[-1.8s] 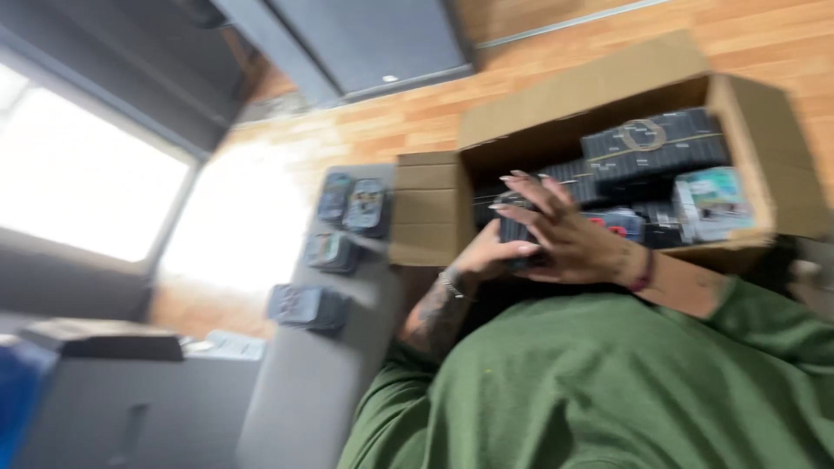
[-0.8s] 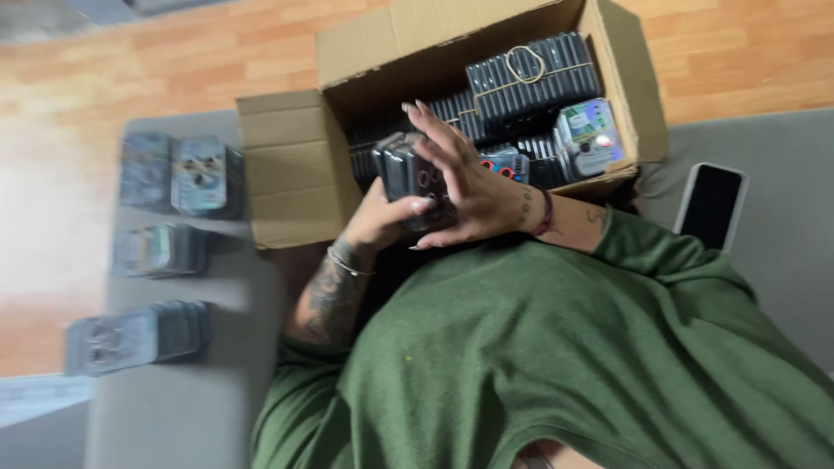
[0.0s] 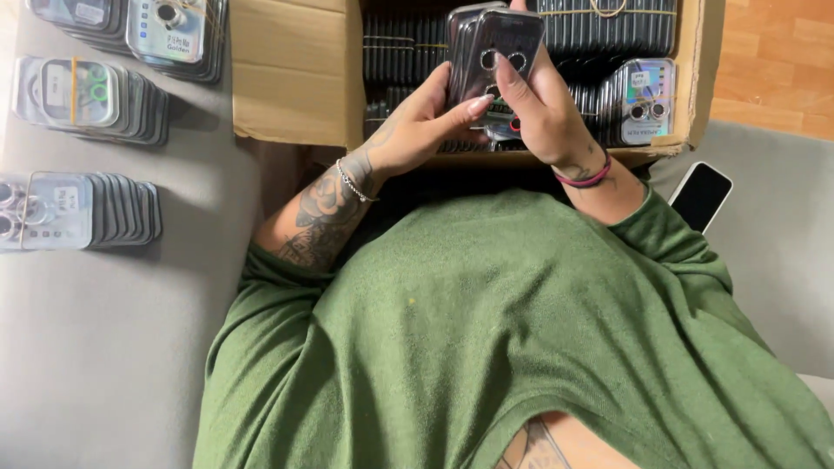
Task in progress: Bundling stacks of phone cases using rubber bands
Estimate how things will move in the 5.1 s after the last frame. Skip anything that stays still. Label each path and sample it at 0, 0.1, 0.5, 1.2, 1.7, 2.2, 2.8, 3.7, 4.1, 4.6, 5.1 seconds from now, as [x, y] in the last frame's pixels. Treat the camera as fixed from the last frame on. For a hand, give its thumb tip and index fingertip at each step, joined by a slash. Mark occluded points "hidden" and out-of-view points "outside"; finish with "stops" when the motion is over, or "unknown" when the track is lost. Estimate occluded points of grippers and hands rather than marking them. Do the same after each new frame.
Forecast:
stack of dark clear plastic phone lens cases: [493, 63] [494, 71] [496, 73] [496, 71] [488, 64] [511, 64] [498, 72] [478, 64] [480, 72] [513, 70] [494, 80]
left hand: [482, 105]/[488, 83] [480, 106]/[485, 91] [485, 119]/[485, 98] [478, 97]/[488, 89] [473, 87]/[478, 89] [438, 50]/[433, 46] [479, 97]/[482, 72] [474, 89]/[475, 63] [468, 76]/[471, 72] [425, 46]/[439, 43] [466, 99]/[484, 72]
right hand: [503, 64]/[512, 2] [535, 47]/outside [526, 48]/[509, 4] [608, 17]/outside [509, 57]/[496, 39] [548, 27]/[509, 22] [540, 44]/outside [531, 42]/[513, 6] [510, 58]/[498, 39] [560, 35]/[531, 22] [528, 50]/outside

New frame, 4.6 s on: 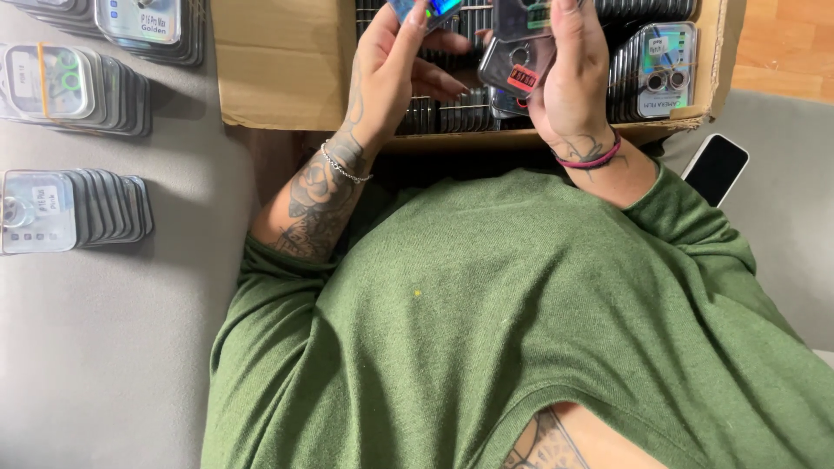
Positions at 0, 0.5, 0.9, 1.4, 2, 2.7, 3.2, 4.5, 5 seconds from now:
stack of dark clear plastic phone lens cases: [516, 39] [496, 51] [490, 54] [491, 51] [486, 38] [476, 17] [498, 24] [499, 45] [487, 33]
left hand: [418, 14]/[434, 11] [465, 74]/[485, 42] [487, 94]/[481, 50] [485, 84]/[480, 55] [473, 75]/[473, 47] [465, 50]/[456, 5] [477, 55]/[477, 48] [493, 88]/[476, 31] [480, 66]/outside
right hand: outside [533, 16]/outside [524, 21]/outside outside/[578, 8] [530, 23]/outside [543, 15]/[511, 10] [515, 42]/[494, 8] [580, 1]/outside [533, 0]/outside

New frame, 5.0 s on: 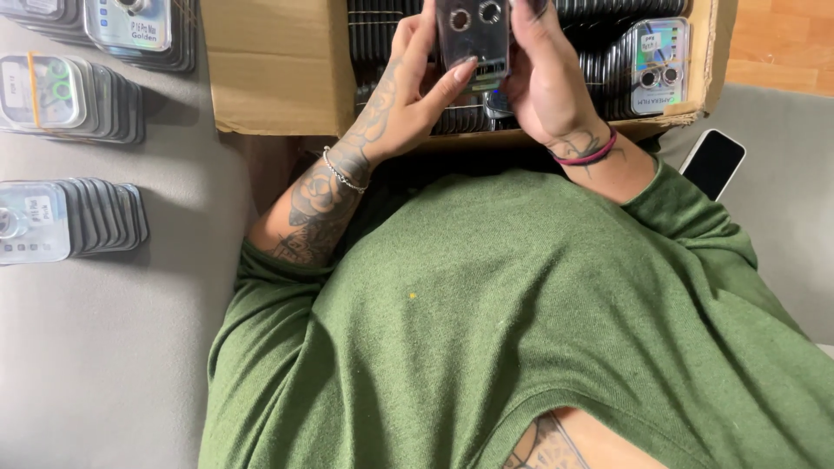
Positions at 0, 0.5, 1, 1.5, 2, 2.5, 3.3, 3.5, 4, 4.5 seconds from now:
stack of dark clear plastic phone lens cases: [474, 36] [485, 67] [492, 61] [489, 69] [484, 71] [480, 55] [480, 54] [490, 56] [479, 54] [476, 56]
left hand: [469, 70]/outside [427, 27]/[454, 24] [462, 79]/[456, 61] [490, 143]/[474, 45] [485, 119]/[464, 48] [471, 85]/[447, 8] [435, 30]/[451, 50] [424, 22]/[430, 37] [453, 80]/[457, 51] [471, 83]/[461, 55]
right hand: [519, 4]/outside [518, 15]/[487, 2] [544, 13]/[514, 3] [527, 17]/[496, 21] outside outside/[518, 15] [473, 61]/outside [492, 36]/[492, 14] [520, 21]/[476, 25] outside

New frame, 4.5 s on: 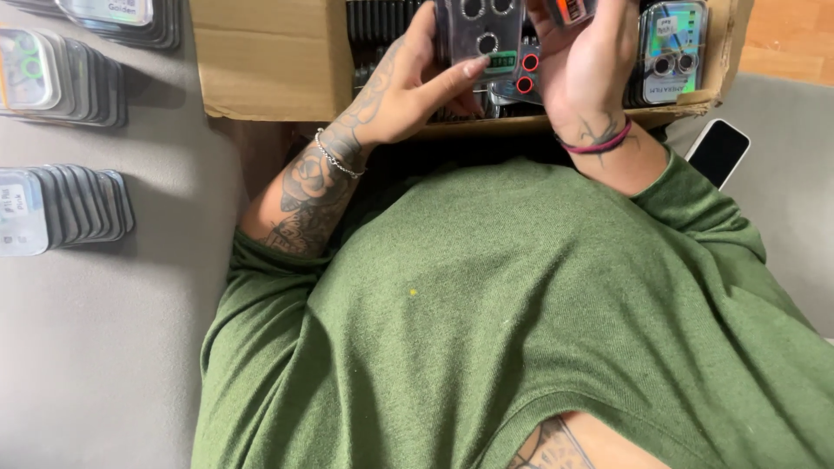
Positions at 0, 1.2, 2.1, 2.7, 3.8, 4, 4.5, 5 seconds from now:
stack of dark clear plastic phone lens cases: [485, 34] [485, 19] [503, 1] outside [494, 10] [497, 10] [487, 19] [490, 10]
left hand: [481, 63]/[470, 32] outside/[453, 13] [491, 80]/[474, 5] [481, 53]/[479, 24] [433, 3]/outside [462, 40]/outside [496, 86]/[477, 16] [486, 49]/[472, 20]
right hand: outside outside outside outside outside/[553, 32] outside outside outside

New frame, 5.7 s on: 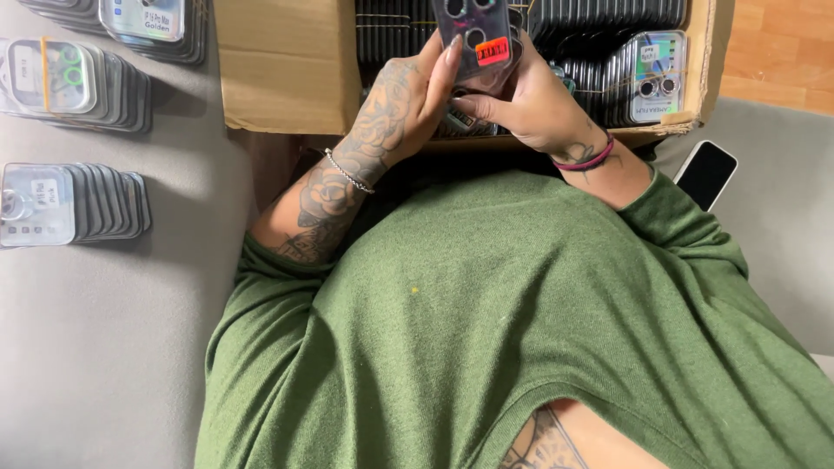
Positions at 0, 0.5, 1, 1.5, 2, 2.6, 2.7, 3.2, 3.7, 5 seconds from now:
stack of dark clear plastic phone lens cases: [480, 39] [490, 58] [498, 42] [486, 52] [478, 50] [501, 49] [500, 50] [496, 57] [457, 68] [482, 93]
left hand: [457, 51]/[471, 20] [425, 16]/[421, 37] [457, 61]/[470, 23] [476, 74]/[461, 34] [466, 56]/[457, 11] [414, 19]/[423, 39] [418, 22]/[411, 46] [456, 47]/[463, 59] [459, 58]/[485, 48] [490, 123]/[495, 83]
right hand: [460, 102]/[474, 43] [481, 76]/[486, 30] [522, 30]/[521, 22] [559, 11]/outside [532, 26]/outside [531, 26]/outside [530, 30]/[522, 53] [525, 34]/[514, 1] [487, 41]/outside [445, 156]/[506, 24]

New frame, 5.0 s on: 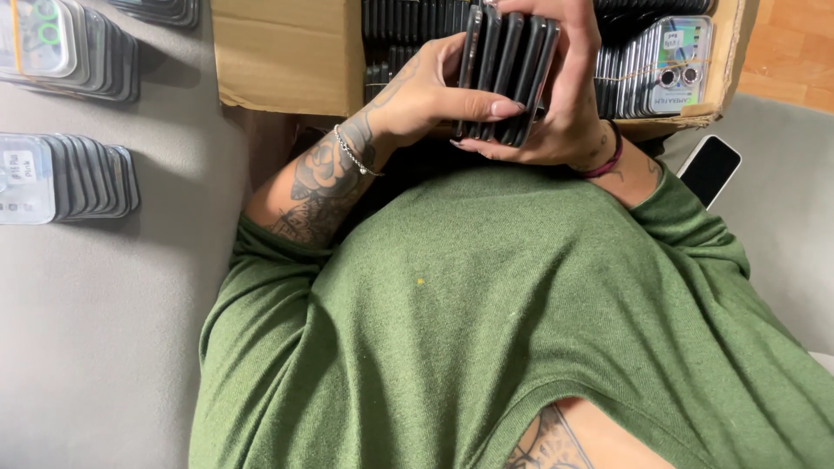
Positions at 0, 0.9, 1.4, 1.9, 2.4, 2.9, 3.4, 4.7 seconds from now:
stack of dark clear plastic phone lens cases: [503, 76] [486, 80] [496, 79] [506, 75] [504, 70] [501, 72] [498, 69] [489, 88]
left hand: [510, 109]/[515, 65] [506, 119]/[513, 63] [511, 108]/[516, 61] [505, 96]/[500, 51] [503, 79]/[509, 29] [514, 110]/[503, 49] [515, 102]/[499, 41] [511, 115]/[516, 62]
right hand: [458, 143]/outside [442, 133]/[525, 6] [454, 134]/[512, 13] [472, 145]/outside [477, 136]/outside [464, 133]/[541, 10] [462, 132]/[543, 7] [441, 147]/[521, 16]

